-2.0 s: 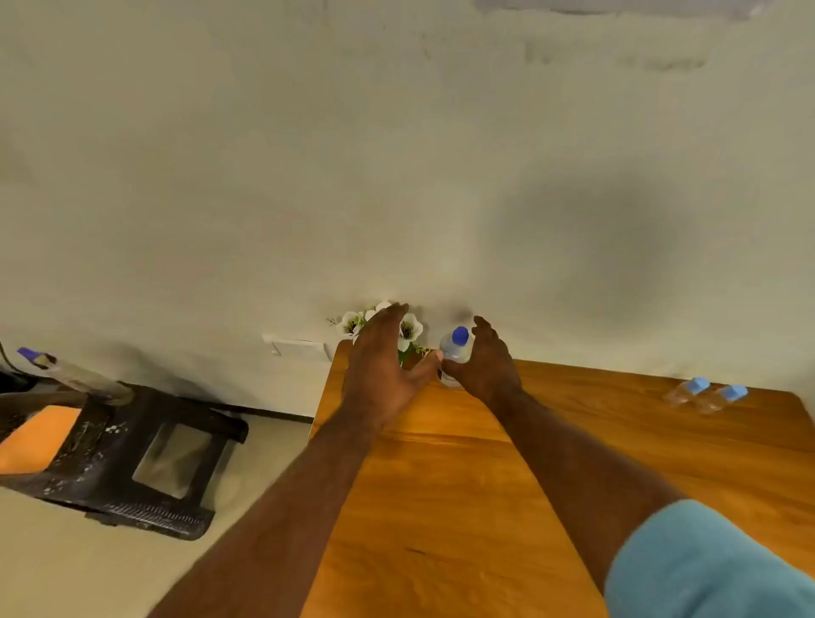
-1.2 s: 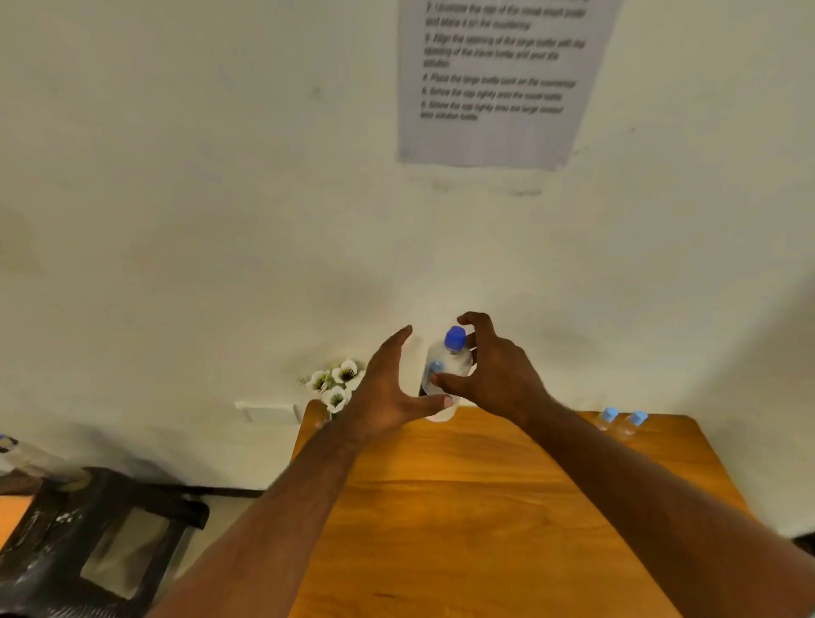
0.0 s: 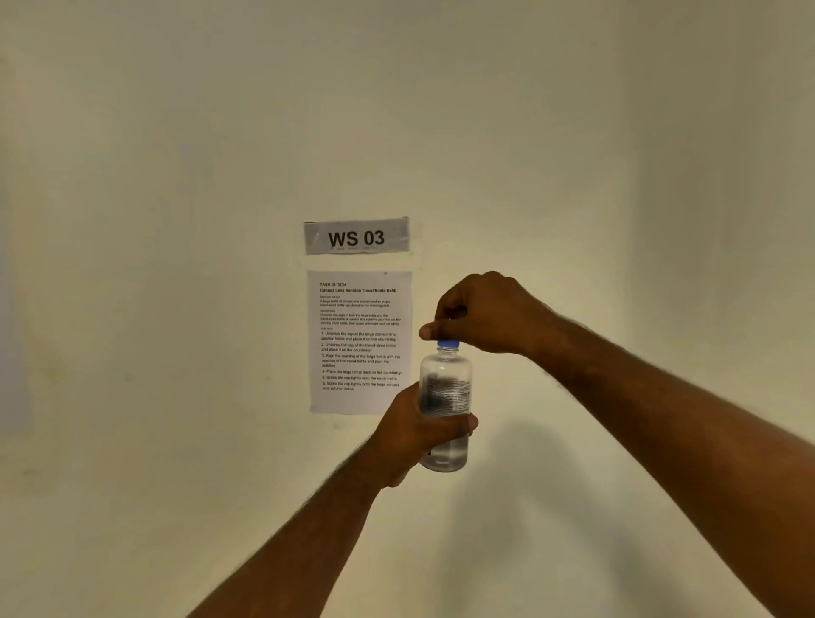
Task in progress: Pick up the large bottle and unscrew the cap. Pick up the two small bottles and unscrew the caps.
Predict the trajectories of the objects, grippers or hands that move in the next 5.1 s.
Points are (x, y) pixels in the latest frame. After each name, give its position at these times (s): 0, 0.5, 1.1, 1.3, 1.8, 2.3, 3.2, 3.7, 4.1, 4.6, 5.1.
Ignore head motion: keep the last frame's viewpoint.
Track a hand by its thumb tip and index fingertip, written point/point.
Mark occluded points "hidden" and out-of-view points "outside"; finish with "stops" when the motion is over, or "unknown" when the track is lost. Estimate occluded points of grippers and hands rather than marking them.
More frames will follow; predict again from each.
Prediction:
large clear plastic bottle: (444, 410) (422, 406) (416, 409) (418, 407) (409, 412) (365, 467) outside outside stops
dark blue bottle cap: (447, 342) (422, 333) (415, 335) (415, 337) (408, 367) (401, 394) outside outside outside hidden hidden
left hand: (477, 420)/(465, 398) (452, 420)/(442, 390) (445, 419)/(435, 391) (444, 417)/(435, 388) (435, 423)/(427, 396) (387, 480)/(376, 444) outside outside outside outside outside
right hand: (420, 331)/(440, 331) (423, 330)/(403, 315) (421, 327)/(403, 320) (392, 325)/(408, 324) (385, 343)/(393, 335) (405, 399)/(412, 386) outside outside outside outside outside

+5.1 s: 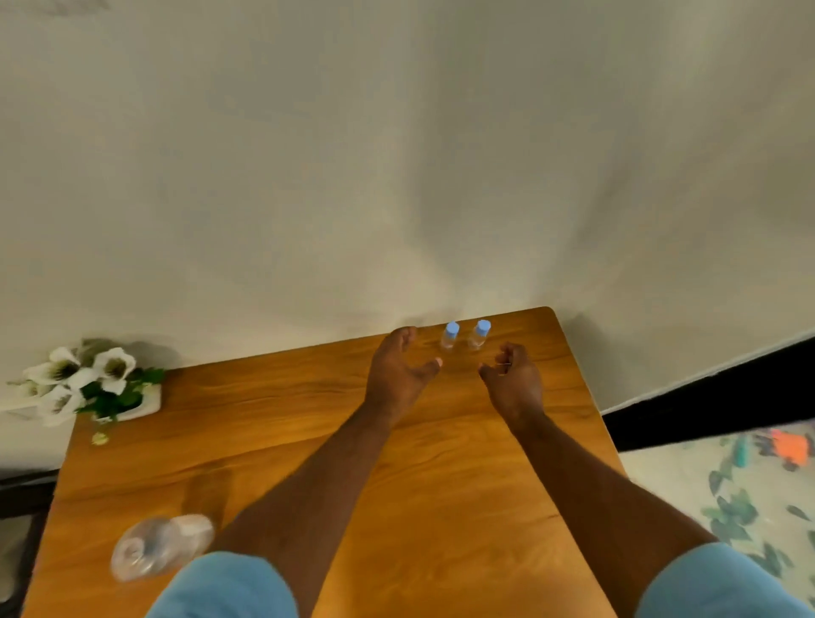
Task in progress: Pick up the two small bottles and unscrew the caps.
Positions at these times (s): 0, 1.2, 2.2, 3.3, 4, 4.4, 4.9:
small clear travel bottle: (448, 340) (348, 523) (318, 547) hidden hidden hidden hidden
small light blue cap: (452, 329) (347, 512) (317, 538) hidden hidden hidden hidden
small clear travel bottle: (476, 339) (404, 507) (385, 549) stops
small light blue cap: (483, 326) (402, 497) (384, 550) stops
left hand: (441, 362)/(416, 334) (364, 530)/(351, 503) (333, 563)/(315, 527) unknown
right hand: (480, 364)/(500, 346) (392, 519)/(399, 485) (335, 608)/(383, 490) unknown

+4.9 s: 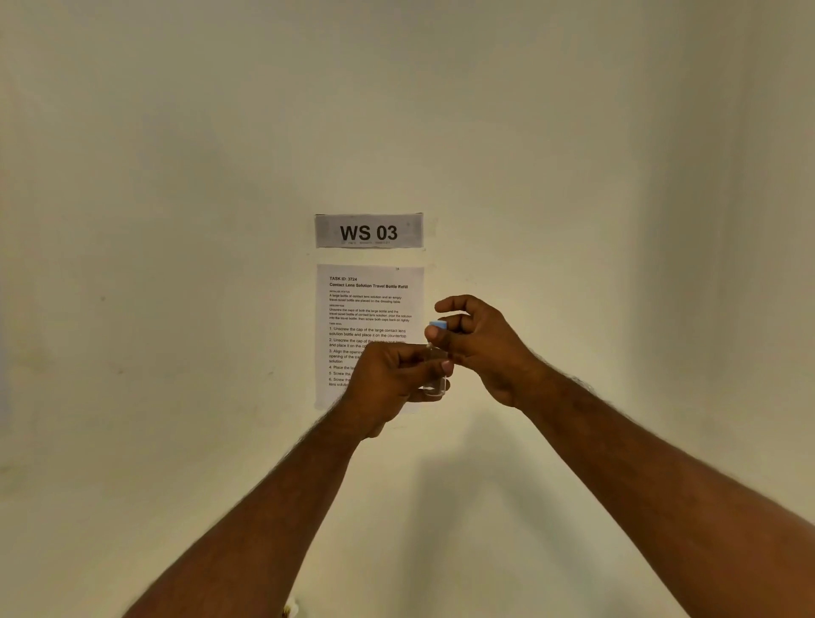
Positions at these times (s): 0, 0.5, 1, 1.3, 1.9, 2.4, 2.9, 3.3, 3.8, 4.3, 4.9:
small clear travel bottle: (436, 371) (430, 378) (405, 451) (390, 599) outside outside outside stops
small light blue cap: (437, 327) (434, 330) (459, 392) (449, 530) outside outside outside hidden hidden hidden hidden
small clear travel bottle: outside outside outside outside outside outside outside outside outside (463, 495) (456, 371)
small light blue cap: outside outside outside outside outside outside outside outside outside (463, 469) (457, 397)
left hand: (445, 364)/(447, 358) (442, 372)/(441, 364) (414, 452)/(412, 437) outside/(393, 594) outside outside outside outside outside (470, 511)/(462, 500) (464, 363)/(457, 374)
right hand: (429, 331)/(435, 308) (425, 335)/(438, 313) (461, 395)/(462, 383) (452, 544)/(456, 525) outside outside outside outside outside (458, 469)/(458, 462) (437, 335)/(456, 328)

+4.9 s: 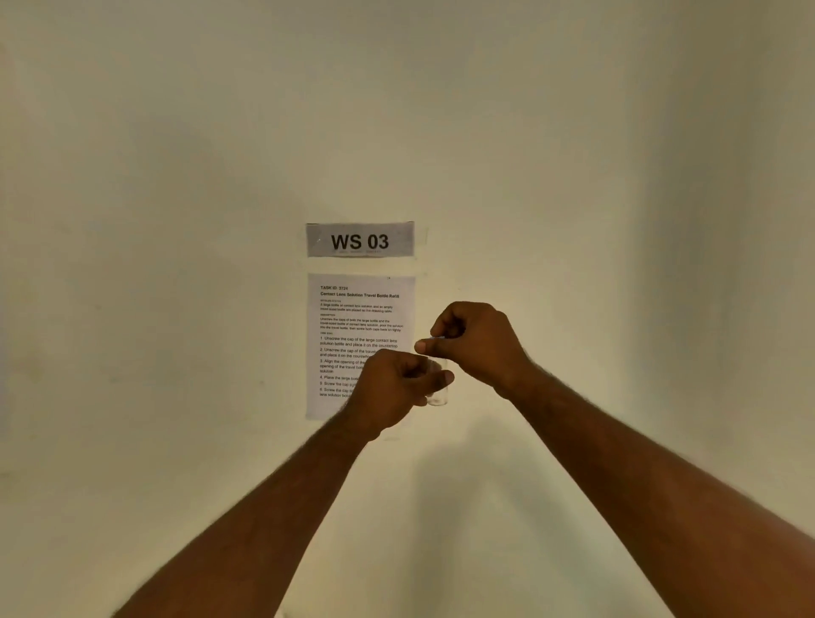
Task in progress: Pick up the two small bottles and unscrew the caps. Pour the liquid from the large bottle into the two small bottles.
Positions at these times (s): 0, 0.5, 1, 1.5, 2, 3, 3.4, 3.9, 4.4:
small clear travel bottle: (438, 384) (432, 373) (436, 378) (430, 383) (435, 418) outside outside outside outside
small light blue cap: (439, 411) (429, 333) (435, 339) (430, 344) (451, 354) outside outside stops
left hand: (446, 375)/(440, 387) (440, 364)/(440, 366) (446, 367)/(443, 372) (440, 373)/(438, 376) (443, 418)/(443, 417) outside outside outside outside
right hand: (417, 346)/(438, 339) (430, 326)/(426, 316) (430, 322)/(433, 303) (428, 333)/(427, 317) (456, 348)/(440, 335) outside outside outside outside

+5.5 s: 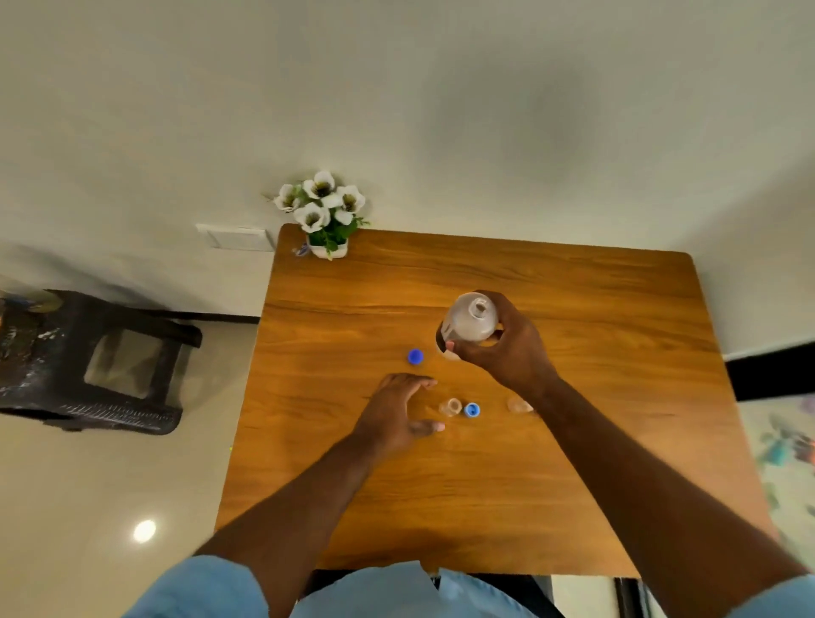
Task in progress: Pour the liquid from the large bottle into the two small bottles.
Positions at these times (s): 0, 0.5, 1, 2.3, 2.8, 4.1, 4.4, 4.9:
large clear plastic bottle: (466, 325) (542, 347) (645, 275) outside outside outside outside outside
small clear travel bottle: (450, 408) (445, 396) (512, 281) outside outside outside outside outside
left hand: (443, 426)/(435, 379) (457, 412)/(454, 387) (535, 306)/(516, 273) outside unknown
right hand: (448, 343)/(471, 297) (518, 362)/(548, 315) (617, 293)/(667, 217) unknown

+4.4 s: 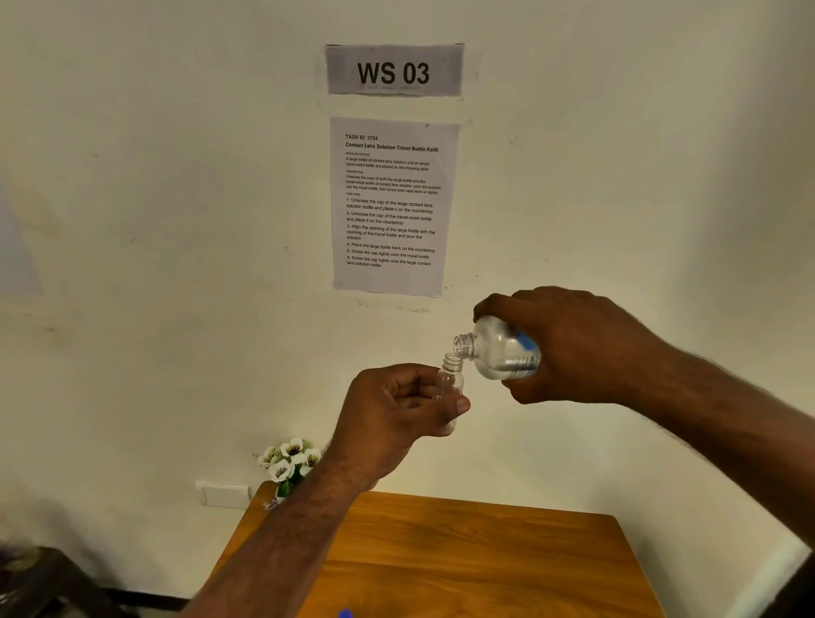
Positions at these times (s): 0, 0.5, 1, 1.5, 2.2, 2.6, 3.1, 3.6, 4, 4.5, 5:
right hand: (510, 388)/(479, 321) (504, 384)/(469, 315) (503, 382)/(465, 317) (504, 384)/(467, 314) (509, 382)/(470, 313) (513, 383)/(472, 316) (515, 383)/(473, 316) (514, 383)/(470, 315) (513, 381)/(469, 318) (507, 380)/(463, 316) (504, 383)/(460, 317)

